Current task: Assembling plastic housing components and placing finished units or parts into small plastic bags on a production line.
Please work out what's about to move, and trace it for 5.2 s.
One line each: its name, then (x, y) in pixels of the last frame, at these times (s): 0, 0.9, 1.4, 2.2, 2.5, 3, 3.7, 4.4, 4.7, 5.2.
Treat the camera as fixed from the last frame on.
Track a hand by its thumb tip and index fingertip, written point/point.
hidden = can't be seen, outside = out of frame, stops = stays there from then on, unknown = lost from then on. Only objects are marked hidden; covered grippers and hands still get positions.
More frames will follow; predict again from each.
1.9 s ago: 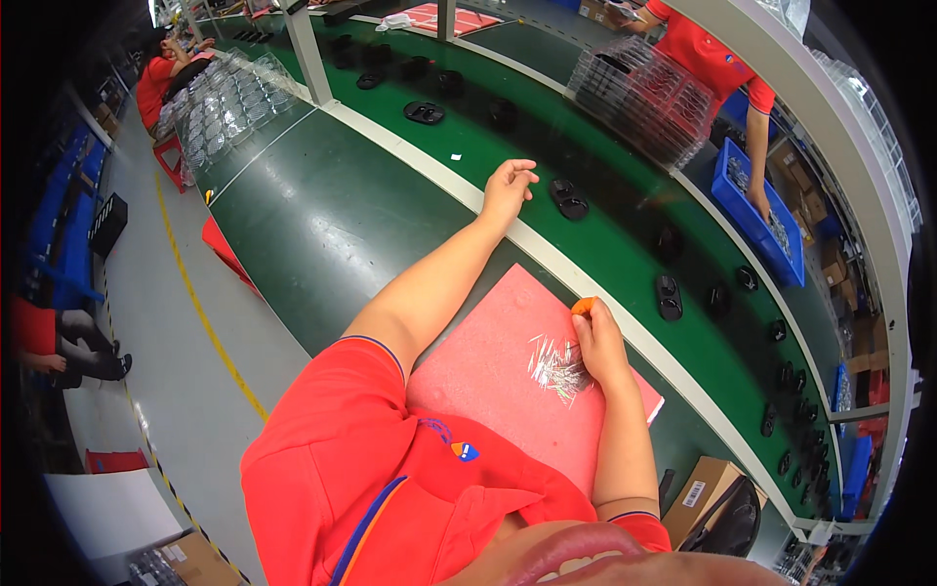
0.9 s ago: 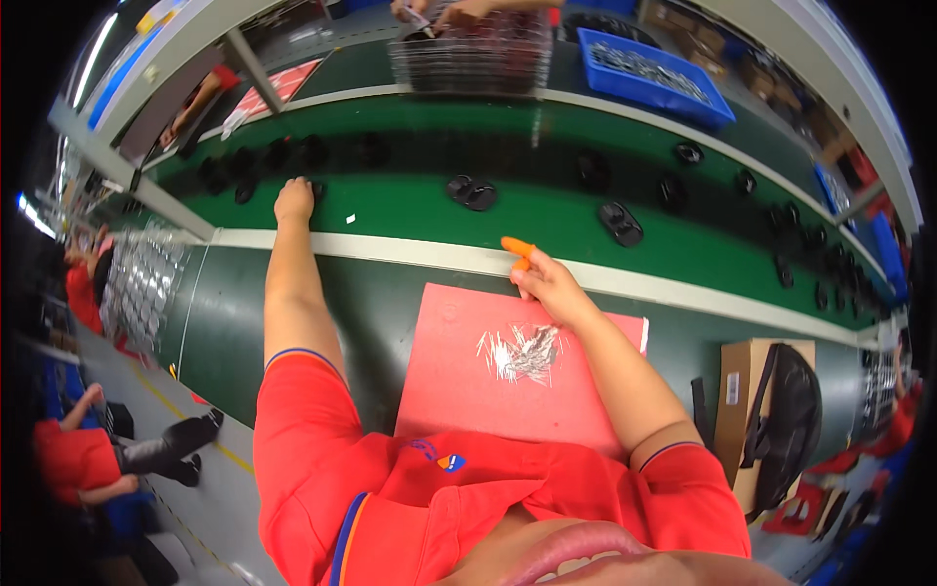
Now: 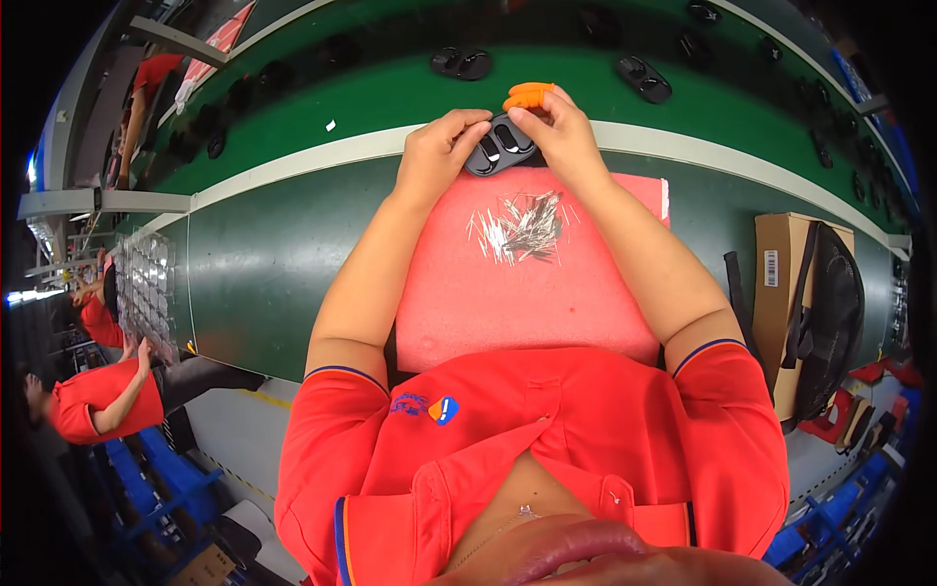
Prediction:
black oval plastic housing: (498, 146) (500, 158) (399, 89) (416, 81) stops
black oval plastic housing: (217, 144) (217, 144) (217, 144) (217, 144) (217, 144) (251, 123) (345, 83) (402, 147) (386, 158) (348, 163)
left hand: (485, 127)/(485, 115) (490, 134)/(490, 121) (387, 90)/(382, 83) (483, 110)/(506, 106) (464, 105)/(489, 103) (252, 104)/(239, 109) (339, 88)/(342, 85) (423, 129)/(431, 110) (418, 134)/(426, 117) (394, 134)/(403, 117)
right hand: (515, 107)/(512, 98) (504, 116)/(500, 112) (506, 156)/(505, 143) (511, 190)/(513, 177) (501, 180)/(505, 166) (494, 147)/(487, 133) (482, 110)/(474, 99) (474, 98)/(473, 83) (454, 104)/(452, 94) (430, 104)/(429, 94)

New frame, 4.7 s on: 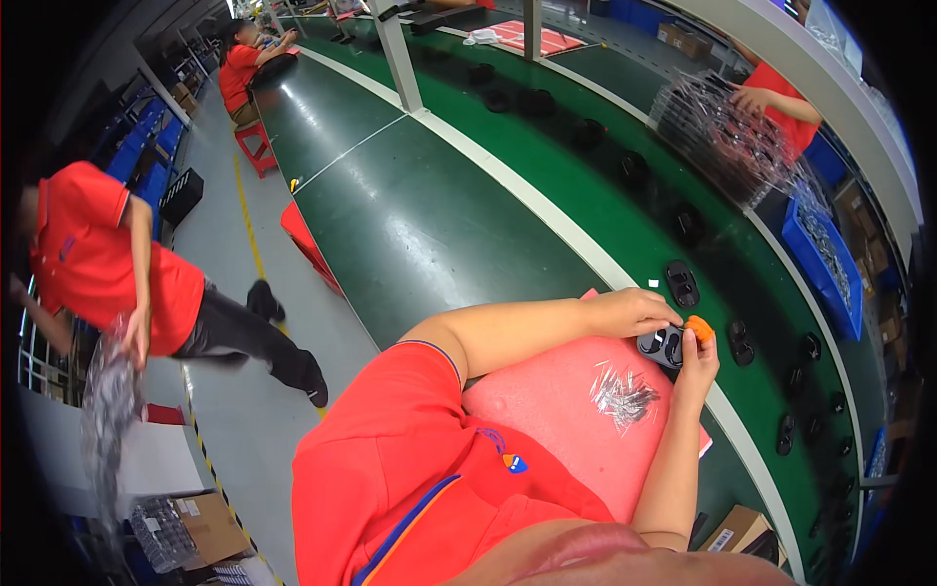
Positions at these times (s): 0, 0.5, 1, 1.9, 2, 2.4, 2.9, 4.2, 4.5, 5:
black oval plastic housing: (663, 346) (653, 331) (654, 325) (672, 235) stops
left hand: (663, 329)/(677, 324) (656, 314)/(669, 310) (652, 307)/(673, 300) (607, 182)/(615, 169) (611, 183)/(616, 172) (639, 244)/(648, 239) (643, 270)/(656, 256) (595, 130)/(589, 109) (543, 101)/(550, 76) (578, 125)/(577, 119)
right hand: (690, 330)/(692, 319) (683, 318)/(684, 306) (690, 307)/(690, 296) (633, 320)/(630, 308) (624, 335)/(621, 325) (609, 344)/(618, 334) (616, 331)/(620, 322) (619, 309)/(614, 293) (594, 270)/(589, 257) (600, 265)/(595, 250)

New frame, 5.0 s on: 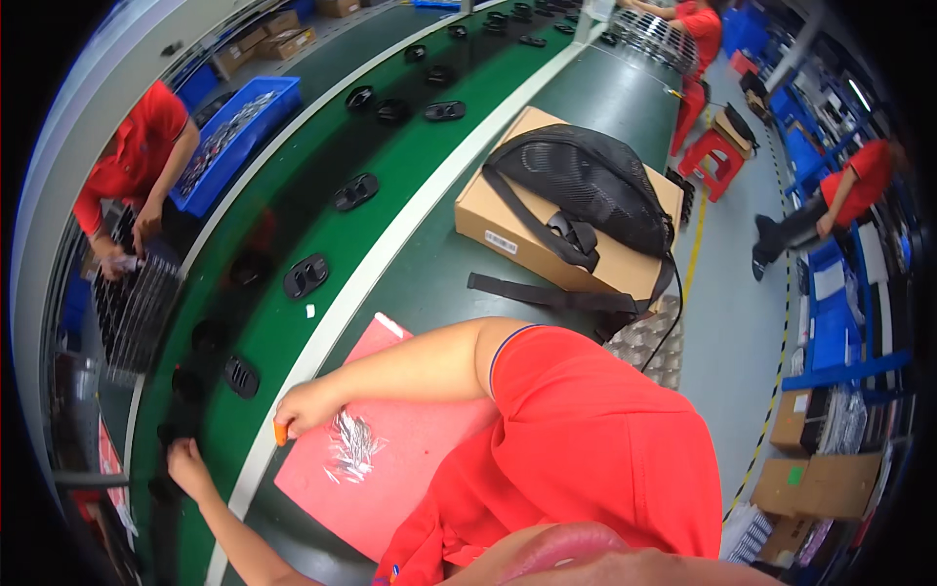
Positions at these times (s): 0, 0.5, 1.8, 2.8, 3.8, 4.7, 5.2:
black oval plastic housing: hidden (204, 453) hidden (260, 447) (264, 449) (225, 426) (226, 434)
left hand: (189, 443)/(185, 444) (215, 428)/(214, 432) unknown
right hand: (294, 440)/(283, 444) (295, 414)/(283, 411) (286, 410)/(275, 407) (259, 359)/(255, 349) (266, 402)/(262, 394) (322, 433)/(315, 433) (306, 436)/(298, 430)

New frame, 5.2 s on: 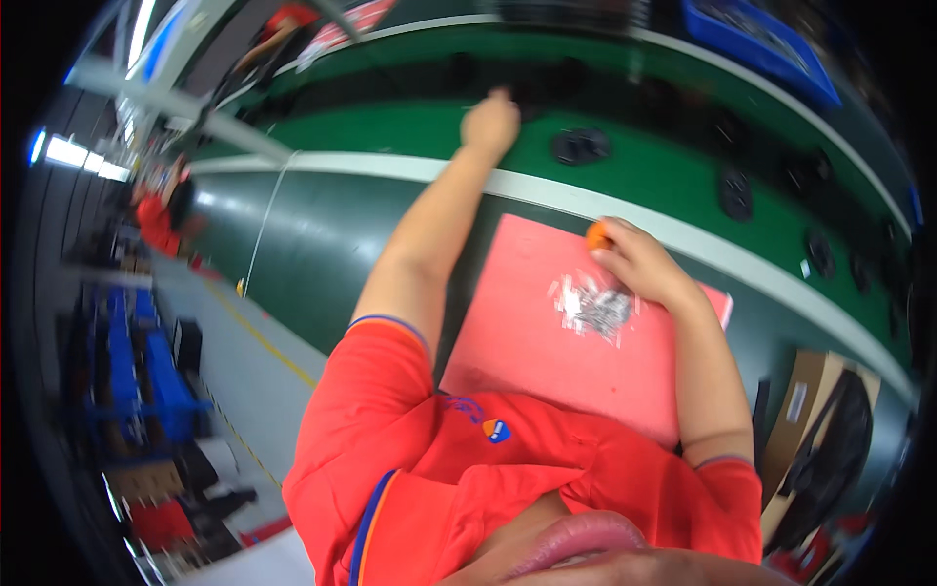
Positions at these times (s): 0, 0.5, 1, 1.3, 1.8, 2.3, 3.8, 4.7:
black oval plastic housing: (520, 105) (583, 171) (619, 219) (625, 230) (592, 222) (587, 217) (495, 114) (522, 114)
left hand: (514, 104)/(501, 88) (568, 158)/(569, 146) (606, 202)/(615, 191) (610, 210)/(619, 200) (588, 201)/(592, 188) (582, 196)/(586, 183) (488, 102)/(485, 90) unknown
right hand: (598, 254)/(598, 240) (657, 178)/(653, 163) (646, 188)/(647, 173) (643, 192)/(643, 178) (613, 187)/(611, 174) (607, 182)/(605, 171) (593, 179)/(589, 166) (594, 180)/(591, 177)

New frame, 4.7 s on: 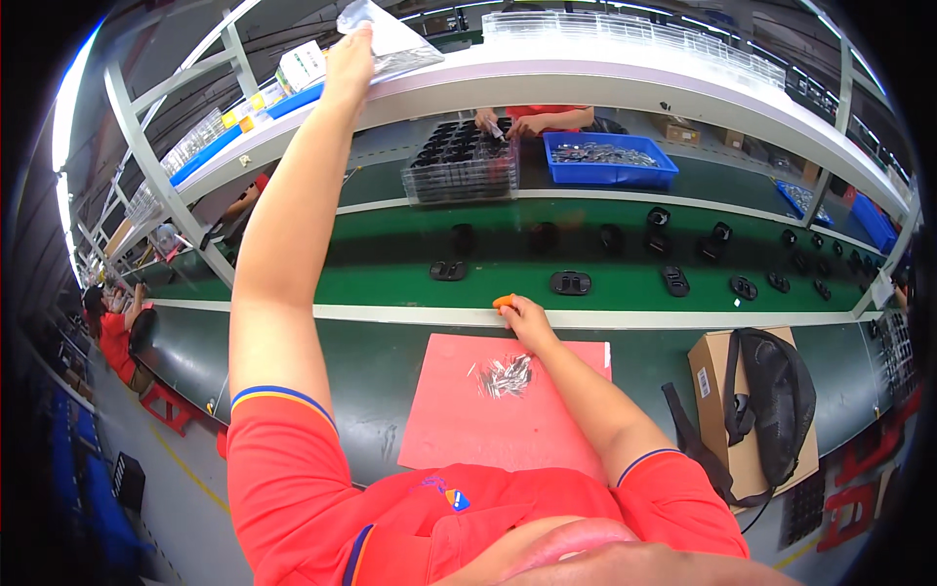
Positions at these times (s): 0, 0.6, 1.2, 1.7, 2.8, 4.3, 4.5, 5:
clear plastic bag of pins: (392, 44) (347, 331) (356, 376) (364, 377) (368, 377) (361, 370) (373, 369) (362, 372)
left hand: (368, 26)/(372, 36) (321, 324)/(333, 318) (346, 379)/(316, 354) (350, 372)/(342, 376) (359, 335)/(355, 321) (371, 381)/(352, 366) (385, 385)/(377, 353) (473, 453)/(476, 418)

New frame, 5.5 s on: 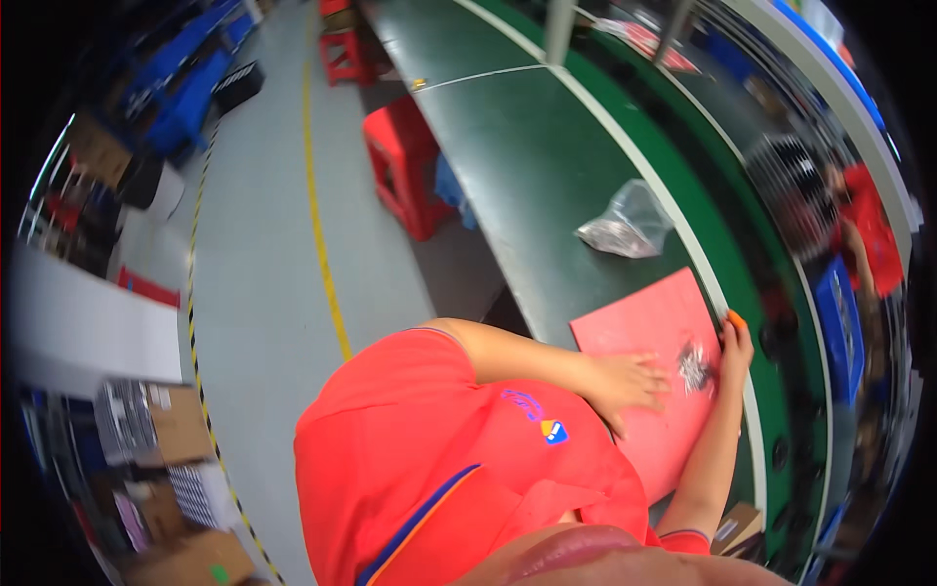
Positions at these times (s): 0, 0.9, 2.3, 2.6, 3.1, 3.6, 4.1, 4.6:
clear plastic bag of pins: (627, 223) (627, 223) (622, 224) (624, 225) (626, 230) (629, 240) (625, 240) (618, 247)
pink foam mat: (656, 374) (670, 381) (699, 325) (705, 271) (693, 248) (687, 251) (678, 235) (675, 231)
pile of metal pins: (694, 368) (694, 368) hidden (715, 293) (694, 265) (673, 258) (668, 241) (667, 241)
left hand: (616, 436)/(663, 408) (643, 385)/(642, 378) (620, 212)/(621, 181) (615, 217)/(612, 177) (617, 241)/(622, 203) (622, 259)/(627, 219) (617, 258)/(623, 221) (617, 267)/(627, 229)
right hand: (730, 323)/(729, 312) (710, 351)/(721, 337) (725, 390)/(736, 356) (756, 348)/(761, 304) (754, 306)/(749, 274) (755, 296)/(740, 263) (749, 270)/(731, 231) (726, 257)/(709, 224)

